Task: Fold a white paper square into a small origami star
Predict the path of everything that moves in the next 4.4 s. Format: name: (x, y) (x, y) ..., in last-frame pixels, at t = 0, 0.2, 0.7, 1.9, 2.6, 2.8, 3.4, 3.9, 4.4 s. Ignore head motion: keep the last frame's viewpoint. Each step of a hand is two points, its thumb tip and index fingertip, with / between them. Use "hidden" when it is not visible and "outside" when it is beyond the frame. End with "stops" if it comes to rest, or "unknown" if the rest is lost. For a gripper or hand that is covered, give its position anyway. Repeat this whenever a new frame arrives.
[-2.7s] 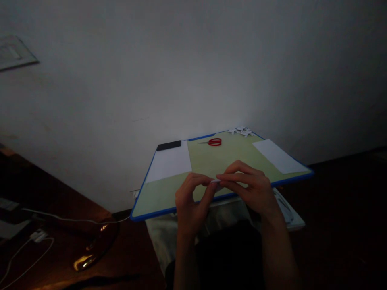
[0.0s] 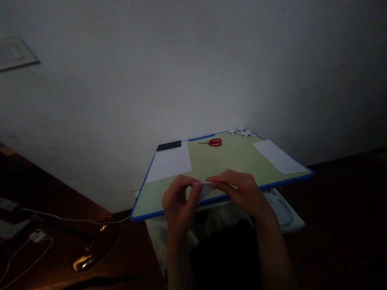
white folded origami paper: (206, 189) (207, 189) (210, 186) (208, 172) (207, 171) stops
left hand: (199, 184)/(199, 188) (200, 183)/(200, 187) (204, 181)/(203, 185) (215, 179)/(211, 169) (212, 177)/(210, 170) (209, 174)/(212, 171) (208, 174)/(205, 171) (209, 173)/(208, 171) (208, 173)/(204, 168)
right hand: (213, 185)/(205, 183) (213, 184)/(206, 184) (217, 182)/(211, 180) (207, 172)/(206, 168) (207, 170)/(204, 170) (208, 169)/(205, 172) (206, 171)/(204, 170) (207, 171)/(204, 171) (206, 171)/(204, 173)

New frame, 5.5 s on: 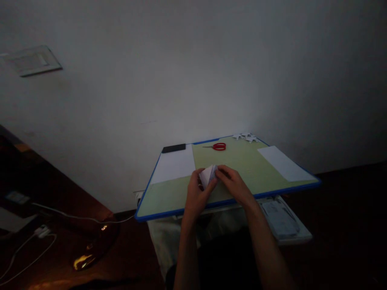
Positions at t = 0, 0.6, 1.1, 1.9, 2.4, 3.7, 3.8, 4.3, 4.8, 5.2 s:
white folded origami paper: (207, 176) (213, 184) (211, 182) (207, 178) (203, 177) stops
left hand: (215, 179)/(206, 172) (215, 180)/(211, 178) (213, 179)/(208, 179) (205, 175)/(204, 169) (200, 172)/(197, 173) (205, 175)/(199, 170) stops
right hand: (214, 172)/(212, 173) (213, 175)/(209, 171) (212, 176)/(210, 171) (211, 177)/(210, 168) (208, 183)/(206, 171) (211, 176)/(210, 173) (212, 176)/(210, 173) (217, 182)/(207, 170) (211, 180)/(208, 175) (211, 181)/(207, 180)

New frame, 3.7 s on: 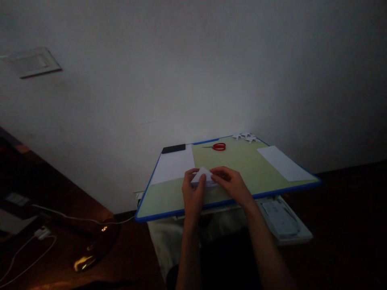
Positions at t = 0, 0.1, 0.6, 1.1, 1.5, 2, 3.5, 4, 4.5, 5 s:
white folded origami paper: (204, 177) (204, 177) (205, 176) (204, 177) (203, 177) (207, 184) (210, 183) stops
left hand: (204, 175)/(199, 171) (205, 176)/(200, 171) (203, 176)/(199, 170) (204, 176)/(200, 170) (203, 176)/(200, 171) (206, 178)/(206, 177) (210, 179)/(207, 176) (213, 180)/(211, 170) (210, 180)/(206, 170) (211, 180)/(208, 173)
right hand: (211, 177)/(209, 173) (211, 176)/(210, 173) (217, 182)/(207, 171) (210, 181)/(207, 176) (210, 181)/(207, 180) (209, 189)/(210, 187) (211, 176)/(213, 177) (215, 175)/(211, 174) (216, 180)/(209, 174) (217, 183)/(210, 173)

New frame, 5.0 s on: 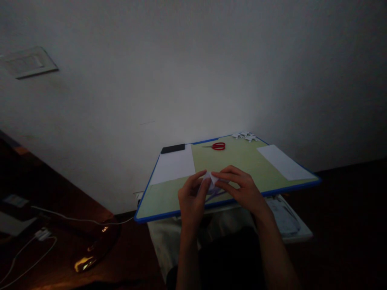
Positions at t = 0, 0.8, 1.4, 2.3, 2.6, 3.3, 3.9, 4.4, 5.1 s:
white folded origami paper: (212, 183) (214, 183) (211, 183) (210, 182) (211, 182) (211, 184) (210, 190) (205, 190) (206, 185)
left hand: (211, 180)/(207, 173) (211, 181)/(211, 172) (212, 183)/(209, 172) (214, 182)/(209, 170) (216, 183)/(212, 171) (215, 185)/(212, 171) (207, 181)/(206, 177) (201, 179)/(197, 177) (200, 180)/(200, 176)
right hand: (217, 183)/(210, 173) (218, 180)/(211, 170) (216, 182)/(210, 172) (215, 178)/(207, 169) (217, 179)/(210, 170) (215, 177)/(209, 170) (211, 180)/(204, 174) (207, 189)/(200, 178) (208, 176)/(208, 175)

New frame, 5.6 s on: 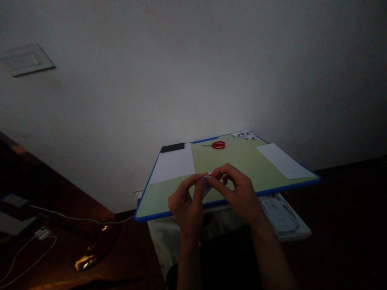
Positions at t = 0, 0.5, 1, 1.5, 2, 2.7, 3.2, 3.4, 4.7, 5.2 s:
right hand: (209, 179)/(211, 180) (211, 180)/(215, 184) (213, 180)/(216, 186) (208, 185)/(211, 187) (208, 182)/(212, 183) (214, 182)/(210, 179) (215, 182)/(210, 180) (215, 182)/(210, 181) (208, 189)/(208, 183) (209, 186)/(208, 181)

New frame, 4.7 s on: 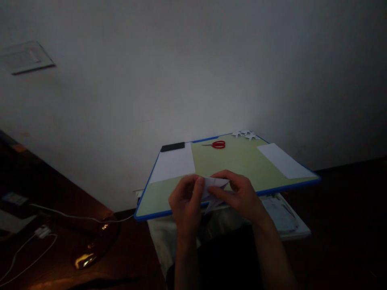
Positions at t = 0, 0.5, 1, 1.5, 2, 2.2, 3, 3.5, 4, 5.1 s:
white folded origami paper: (212, 189) (211, 189) (212, 191) (214, 191) (217, 191) (218, 180) (211, 180) (203, 178) (203, 182) (201, 170)
left hand: (202, 178)/(202, 181) (201, 177)/(201, 181) (202, 178)/(202, 180) (204, 178)/(205, 181) (209, 179)/(210, 183) (210, 187)/(208, 174) (219, 182)/(208, 180) (206, 175)/(187, 165) (211, 181)/(196, 169) (208, 175)/(208, 179)
right hand: (209, 188)/(209, 183) (210, 186)/(209, 180) (210, 181)/(207, 183) (212, 185)/(210, 184) (212, 182)/(211, 180) (223, 172)/(227, 171) (218, 180)/(216, 166) (211, 179)/(210, 171) (211, 183)/(212, 178) (212, 174)/(214, 171)

